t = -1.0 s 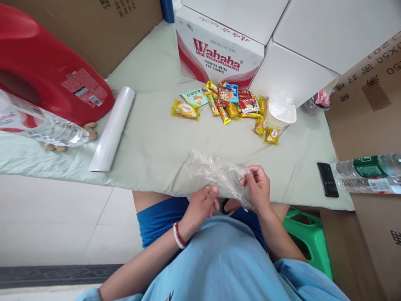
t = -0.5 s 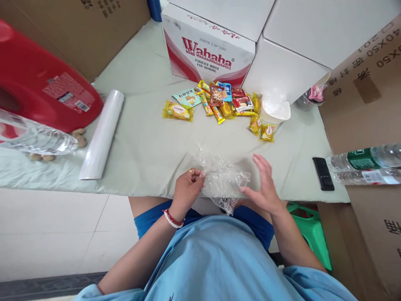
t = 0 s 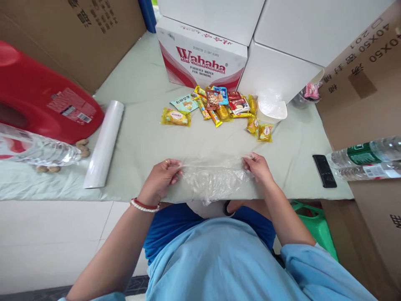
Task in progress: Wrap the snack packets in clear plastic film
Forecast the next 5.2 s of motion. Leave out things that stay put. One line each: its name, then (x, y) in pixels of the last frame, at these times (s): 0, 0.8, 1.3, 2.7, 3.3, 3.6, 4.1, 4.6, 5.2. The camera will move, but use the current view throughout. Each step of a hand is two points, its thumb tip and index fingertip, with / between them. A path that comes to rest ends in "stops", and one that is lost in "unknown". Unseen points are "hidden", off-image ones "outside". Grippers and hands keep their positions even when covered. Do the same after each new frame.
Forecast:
clear plastic film sheet: (213, 181) (224, 176) (223, 176) (223, 170) (215, 171) (210, 170) stops
brown snack packet: (214, 99) (214, 99) (214, 99) (214, 99) (214, 99) (214, 99) (214, 99) (212, 97) (213, 155)
left hand: (184, 163)/(180, 164) (213, 159)/(211, 148) (216, 163)/(213, 148) (210, 158)/(209, 145) (200, 153)/(199, 140) (197, 152)/(196, 138) (200, 152)/(197, 139) (203, 153)/(201, 139) (202, 152)/(201, 139)
right hand: (243, 155)/(246, 161) (249, 166)/(251, 169) (239, 153)/(237, 152) (238, 209)/(230, 193) (236, 160)/(234, 149) (247, 141)/(244, 137) (241, 118)/(235, 110) (212, 102)/(218, 100) (217, 167)/(215, 158)

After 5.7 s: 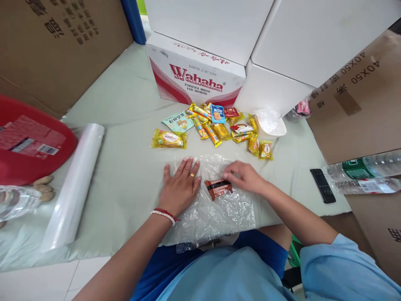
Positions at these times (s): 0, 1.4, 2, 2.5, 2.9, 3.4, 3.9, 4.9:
blue snack packet: (217, 114) (216, 124) (221, 186) (215, 188) (226, 188) (230, 185) (219, 188) (223, 190)
left hand: (200, 177)/(201, 162) (200, 177)/(200, 162) (201, 177)/(201, 162) (200, 177)/(200, 162) (195, 180)/(195, 164) (193, 186)/(195, 169) (193, 186)/(195, 169) (186, 211)/(189, 183)
right hand: (224, 182)/(222, 180) (223, 122)/(222, 123) (226, 184)/(229, 170) (218, 197)/(210, 179) (223, 198)/(217, 178) (227, 195)/(222, 174) (218, 199)/(213, 177) (219, 202)/(215, 178)

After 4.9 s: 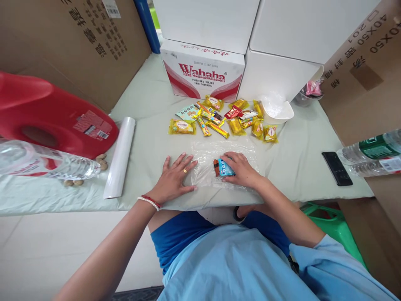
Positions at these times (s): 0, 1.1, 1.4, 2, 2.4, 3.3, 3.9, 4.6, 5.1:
blue snack packet: (226, 167) (229, 166) (229, 166) (245, 139) (252, 121) stops
small red snack packet: (233, 113) (233, 113) (233, 113) (233, 113) (231, 113) (222, 168) (225, 167) stops
left hand: (196, 185)/(197, 162) (217, 179)/(224, 176) (210, 170)/(210, 160) (210, 177)/(208, 160) (209, 177)/(208, 159) (211, 177)/(208, 161) (205, 175)/(202, 160) (207, 186)/(209, 170) (194, 213)/(199, 202)
right hand: (224, 178)/(220, 158) (206, 216)/(199, 205) (212, 211)/(203, 206) (244, 147)/(243, 134) (237, 116)/(230, 112) (224, 176)/(218, 162) (237, 183)/(232, 170) (225, 172)/(219, 160) (239, 203)/(234, 184)

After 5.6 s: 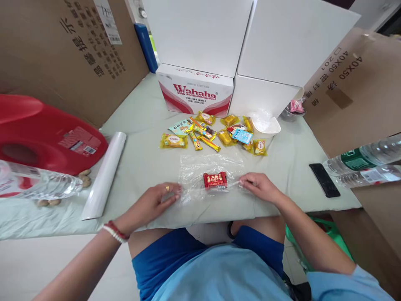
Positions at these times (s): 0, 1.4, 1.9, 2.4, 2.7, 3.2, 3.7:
clear plastic film sheet: (212, 178) (201, 173) (206, 185) (206, 186) (206, 187) (212, 177) (213, 183)
small red snack packet: (215, 180) hidden (210, 182) (207, 184) (207, 183) (211, 177) (210, 183)
left hand: (181, 195)/(182, 195) (213, 183)/(216, 186) (180, 165)/(182, 165) (197, 197)/(188, 181) (191, 196)/(186, 200) (206, 185)/(214, 180) (209, 184)/(197, 169)
right hand: (241, 182)/(239, 185) (215, 179)/(209, 177) (214, 189)/(203, 188) (209, 197)/(202, 194) (210, 197)/(204, 184) (214, 189)/(208, 191) (226, 179)/(227, 180)

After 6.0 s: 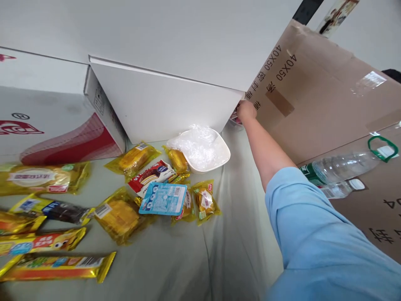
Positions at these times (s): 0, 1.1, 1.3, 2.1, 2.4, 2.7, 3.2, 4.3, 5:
clear plastic film sheet: hidden hidden (195, 150) outside outside outside outside hidden outside
right hand: (237, 109)/(235, 109) (199, 141)/(196, 136) (186, 141)/(184, 142) outside outside outside outside unknown

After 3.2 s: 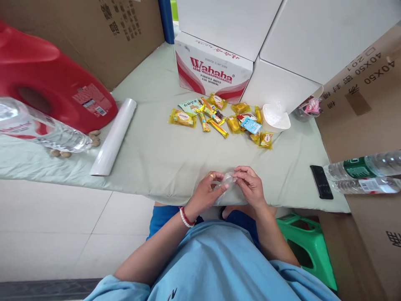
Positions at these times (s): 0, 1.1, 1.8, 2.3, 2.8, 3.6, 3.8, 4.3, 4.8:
clear plastic film sheet: (227, 181) (224, 184) (222, 183) (225, 174) (226, 175) (215, 161) (218, 156) (213, 165) (214, 165)
left hand: (229, 182)/(223, 181) (219, 173)/(217, 182) (198, 165)/(191, 169) (198, 168)/(197, 170) (210, 170)/(204, 174) (177, 162)/(173, 157) (196, 164)/(204, 159) (214, 196)/(216, 193) (202, 177)/(211, 173)
right hand: (236, 178)/(231, 176) (227, 171)/(228, 173) (242, 175)/(244, 167) (209, 186)/(208, 185) (216, 177)/(216, 181) (226, 139)/(224, 141) (215, 139)/(214, 141) (214, 135)/(213, 138) (220, 145)/(213, 142)

